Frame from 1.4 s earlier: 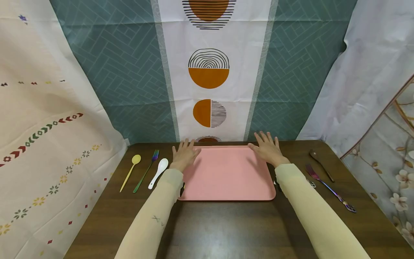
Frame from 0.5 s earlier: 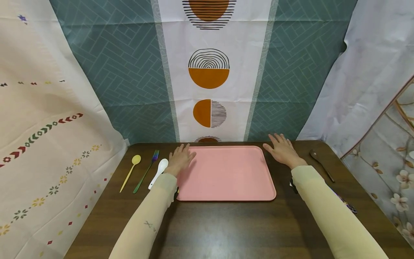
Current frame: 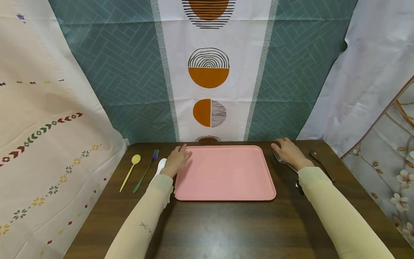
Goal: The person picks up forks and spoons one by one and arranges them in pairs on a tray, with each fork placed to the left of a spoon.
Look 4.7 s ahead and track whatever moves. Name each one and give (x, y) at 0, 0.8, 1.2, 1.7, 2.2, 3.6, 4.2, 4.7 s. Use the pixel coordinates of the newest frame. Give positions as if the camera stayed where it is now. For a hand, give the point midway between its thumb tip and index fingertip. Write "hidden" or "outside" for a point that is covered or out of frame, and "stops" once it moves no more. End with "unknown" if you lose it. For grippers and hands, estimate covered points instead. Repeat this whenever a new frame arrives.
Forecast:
left hand: (186, 148) (182, 150) (181, 152) (180, 156) (180, 159) stops
right hand: (272, 142) (282, 157) (284, 160) (286, 163) stops

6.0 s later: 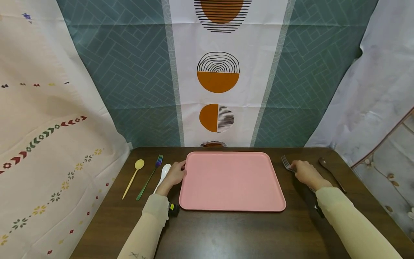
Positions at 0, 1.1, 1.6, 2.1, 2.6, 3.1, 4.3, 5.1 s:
silver fork with ornate handle: (298, 175) (291, 172) (286, 172) (279, 170) (272, 170) (265, 171) (254, 169) (246, 170)
right hand: (294, 171) (283, 163) (278, 162) (272, 162) (265, 162) (258, 163) (247, 161) (239, 161)

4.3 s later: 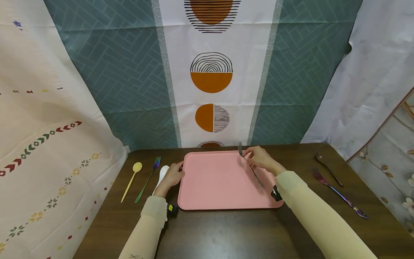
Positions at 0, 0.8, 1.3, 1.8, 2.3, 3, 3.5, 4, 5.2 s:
silver fork with ornate handle: (251, 167) (243, 168) (236, 170) (231, 170) (225, 171) (216, 171) (212, 176) (208, 176) (200, 180)
right hand: (244, 159) (236, 160) (229, 162) (224, 163) (218, 165) (209, 165) (206, 169) (201, 169) (194, 174)

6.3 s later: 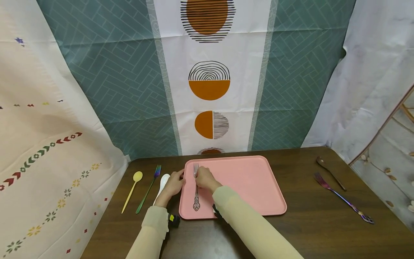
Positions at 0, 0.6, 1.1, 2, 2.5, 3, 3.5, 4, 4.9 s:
right hand: (196, 181) (196, 182) (198, 178) (220, 169) (229, 167) (241, 165) (254, 163) (268, 164) (282, 163)

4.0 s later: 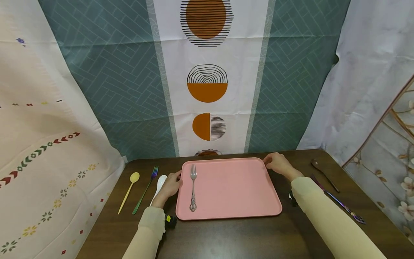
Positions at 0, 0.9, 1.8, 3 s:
right hand: (264, 165) (278, 164) (296, 161) (313, 165)

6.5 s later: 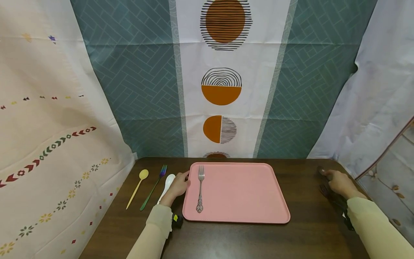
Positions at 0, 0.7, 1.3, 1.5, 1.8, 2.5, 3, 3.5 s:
dark brown wooden spoon: (334, 182) (327, 180) (321, 178) (319, 177) (314, 176) (306, 175) (302, 175) (297, 175)
right hand: (328, 178) (322, 174) (314, 170) (312, 170) (308, 170) (301, 170) (297, 171) (292, 171)

